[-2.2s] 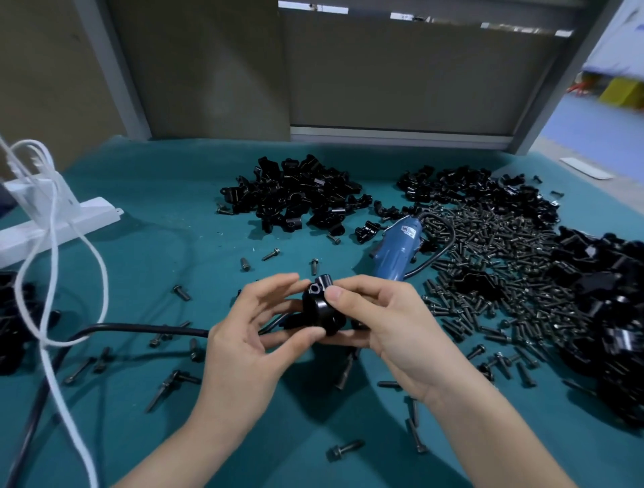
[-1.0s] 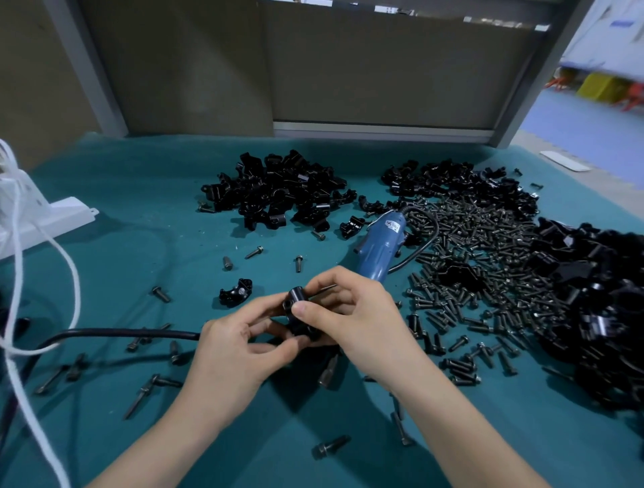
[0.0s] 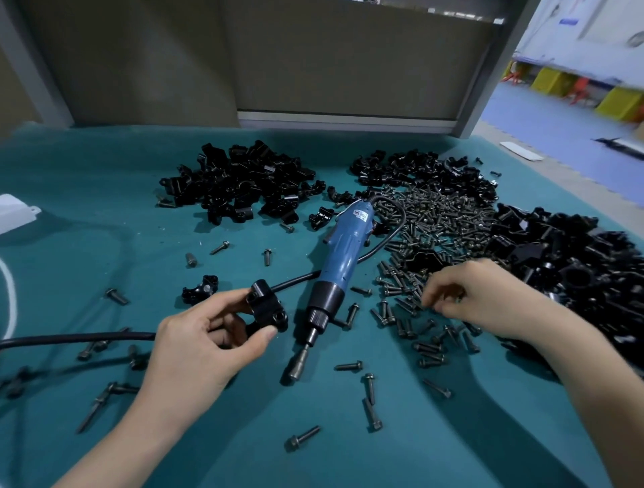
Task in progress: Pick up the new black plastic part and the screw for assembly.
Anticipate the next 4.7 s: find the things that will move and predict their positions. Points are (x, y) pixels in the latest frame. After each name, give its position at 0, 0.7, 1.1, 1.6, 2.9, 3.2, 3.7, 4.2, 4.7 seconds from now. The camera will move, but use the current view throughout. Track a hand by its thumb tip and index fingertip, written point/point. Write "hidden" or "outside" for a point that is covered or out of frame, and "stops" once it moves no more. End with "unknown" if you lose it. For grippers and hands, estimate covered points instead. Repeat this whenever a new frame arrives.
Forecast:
black plastic clamp: (266, 308) (268, 310) (267, 310) (267, 310) (270, 310) (271, 309) (271, 310) (270, 311) (278, 318)
dark metal screw: hidden hidden (437, 337) (308, 302) (281, 317) (281, 316) (281, 317) (281, 318) (294, 328)
dark metal screw: (370, 386) (370, 386) (370, 386) (370, 386) (370, 386) (370, 386) (370, 386) (370, 387) (289, 279)
left hand: (277, 345)/(269, 298) (278, 346)/(271, 297) (275, 345)/(266, 299) (275, 337)/(269, 301) (274, 344)/(268, 297) (287, 361)/(269, 301) (275, 346)/(269, 300) (276, 347)/(273, 302) (282, 349)/(273, 305)
right hand: (437, 306)/(420, 310) (456, 327)/(441, 328) (445, 330)/(441, 329) (301, 294)/(296, 288) (465, 291)/(457, 290) (431, 334)/(423, 326) (430, 358)/(429, 361) (358, 381)/(366, 364) (282, 292)/(288, 283)

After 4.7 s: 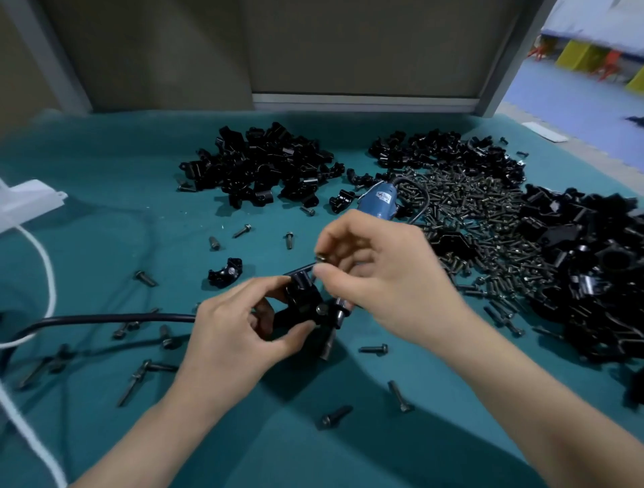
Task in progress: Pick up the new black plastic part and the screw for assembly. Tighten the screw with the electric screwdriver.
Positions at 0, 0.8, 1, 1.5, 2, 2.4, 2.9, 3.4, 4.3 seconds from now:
black plastic clamp: (306, 300) (291, 286) (290, 287) (285, 290) (274, 286) (265, 282) (259, 286) (242, 284) (246, 290)
blue electric screwdriver: (374, 208) (374, 208) (374, 208) (374, 208) (374, 208) (358, 234) (389, 140) (371, 136) (366, 125)
dark metal screw: (322, 310) (321, 299) (321, 296) (325, 288) (306, 283) (292, 277) (289, 284) (275, 280) (282, 289)
dark metal screw: (321, 260) (289, 258) (280, 258) (273, 260) (266, 261) (261, 262) (256, 266) (249, 264) (257, 273)
left hand: (311, 331)/(300, 288) (298, 299)/(274, 274) (316, 308)/(275, 271) (302, 303)/(310, 260) (279, 270)/(301, 266) (266, 282)/(286, 271) (276, 274)/(275, 263) (281, 280)/(268, 268) (274, 291)/(275, 289)
right hand: (312, 274)/(319, 264) (267, 273)/(274, 263) (277, 269)/(260, 281) (280, 270)/(270, 262) (290, 258)/(292, 260) (339, 239)/(370, 250) (385, 110)/(360, 127) (377, 82)/(356, 103) (357, 89)/(358, 95)

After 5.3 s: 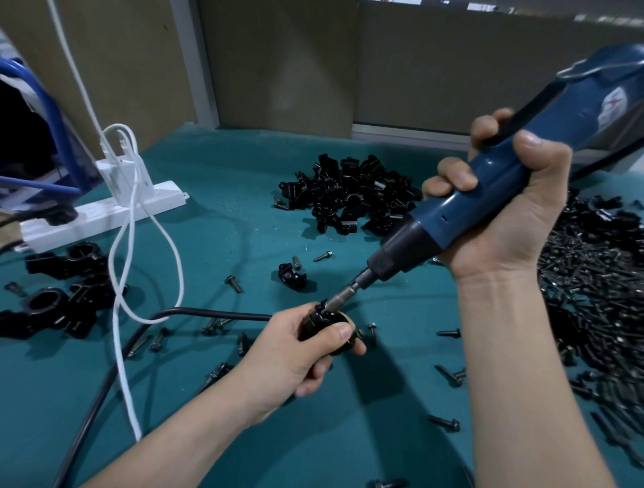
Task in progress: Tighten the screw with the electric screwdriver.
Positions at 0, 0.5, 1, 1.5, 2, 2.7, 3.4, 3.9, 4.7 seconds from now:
black plastic clamp: (326, 327) (323, 326) (321, 325) (321, 324) (331, 341) (321, 350) (322, 338) (318, 361) (315, 357)
blue electric screwdriver: (498, 176) (491, 179) (481, 180) (481, 180) (482, 182) (536, 186) (490, 186) (496, 194) (481, 200)
dark metal screw: (358, 333) (356, 332) (355, 330) (356, 329) (362, 342) (358, 341) (350, 336) (347, 353) (342, 351)
left hand: (345, 328)/(346, 336) (346, 332)/(347, 336) (342, 328)/(342, 332) (348, 326)/(349, 332) (359, 333)/(353, 338) (344, 333)/(344, 336) (340, 324)/(339, 328) (346, 338)/(352, 349) (340, 336)/(348, 336)
right hand: (501, 140)/(492, 124) (493, 142)/(482, 127) (480, 144)/(471, 129) (479, 146)/(467, 131) (479, 151)/(468, 129) (558, 150)/(535, 130) (495, 148)/(479, 136) (506, 151)/(481, 132) (495, 162)/(472, 143)

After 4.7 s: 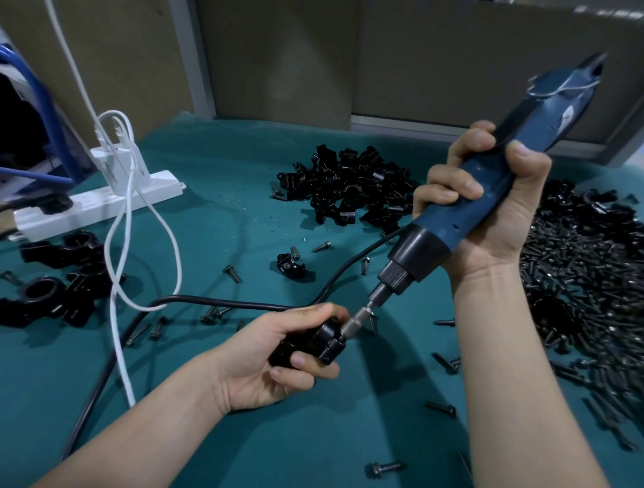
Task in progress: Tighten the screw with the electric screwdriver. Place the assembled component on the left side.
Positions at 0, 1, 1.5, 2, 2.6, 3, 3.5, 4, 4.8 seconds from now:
black plastic clamp: (315, 344) (318, 355) (314, 329) (310, 303) (29, 212) hidden hidden hidden hidden
blue electric screwdriver: hidden hidden (494, 213) (498, 221) (413, 276) (425, 278) (435, 274) (473, 282) (473, 282)
left hand: (341, 323)/(348, 324) (351, 323)/(359, 341) unknown

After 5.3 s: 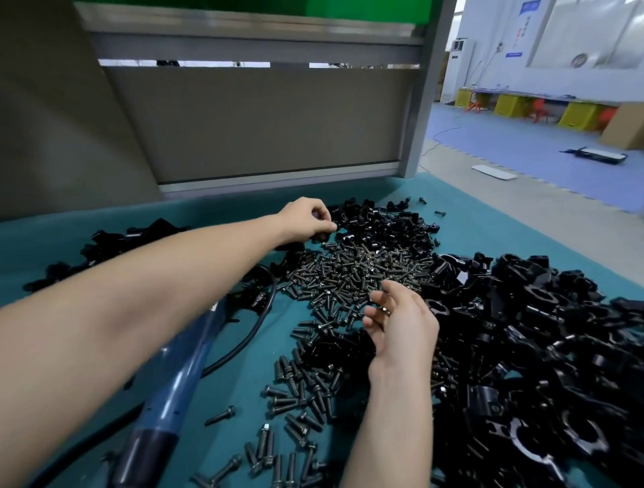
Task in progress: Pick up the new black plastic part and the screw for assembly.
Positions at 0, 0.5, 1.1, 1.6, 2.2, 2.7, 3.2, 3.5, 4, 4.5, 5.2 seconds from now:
black plastic clamp half: hidden (230, 337) (214, 441) (218, 464) (202, 480) (208, 481) (200, 481) (201, 481) (200, 475) outside outside
black plastic clamp half: (322, 221) (255, 301) (225, 410) (236, 446) (221, 462) (222, 467) (216, 464) (217, 465) (215, 463) (207, 484) (207, 485)
left hand: (336, 226)/(330, 226) (254, 268)/(258, 284) (226, 463)/(220, 413) outside/(228, 444) outside/(227, 452) outside/(217, 442) outside/(209, 443) outside/(217, 452) outside/(210, 454) outside/(205, 459) outside/(206, 472)
right hand: (384, 285)/(379, 283) (265, 295)/(258, 277) (225, 434)/(226, 402) (228, 477)/(224, 435) outside/(203, 453) (236, 480)/(193, 455) (236, 483)/(217, 443) (236, 485)/(210, 451) (237, 483)/(229, 439) (336, 323)/(326, 323) (323, 319)/(319, 314)

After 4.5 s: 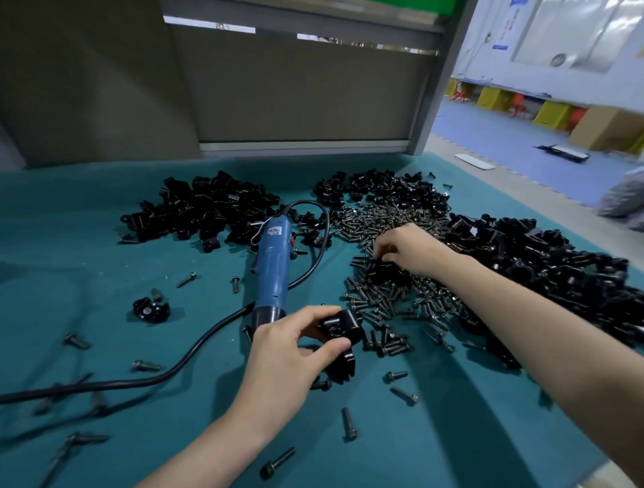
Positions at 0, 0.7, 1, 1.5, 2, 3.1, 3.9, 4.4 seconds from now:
black plastic clamp half: (337, 331) (336, 330) (334, 330) (328, 332) (338, 332) (341, 333) (347, 340) (237, 327)
black plastic clamp half: (346, 325) (346, 325) (344, 323) (347, 328) (349, 327) (350, 327) (356, 334) (253, 311)
dark metal screw: hidden hidden (345, 245) (332, 324) (342, 328) (342, 328) (352, 337) (252, 320)
dark metal screw: hidden hidden hidden hidden hidden (356, 305) (363, 317) hidden
left hand: (349, 343)/(348, 308) (352, 340)/(351, 313) (352, 339)/(351, 311) (345, 341)/(353, 312) (355, 348)/(354, 316) (356, 347)/(354, 317) (358, 354)/(357, 318) (272, 328)/(264, 272)
right hand: (385, 257)/(375, 258) (371, 255)/(368, 252) (349, 251)/(342, 241) (334, 329)/(337, 323) (450, 287)/(435, 293) (361, 305)/(354, 299) (364, 320)/(345, 333) (275, 297)/(248, 295)

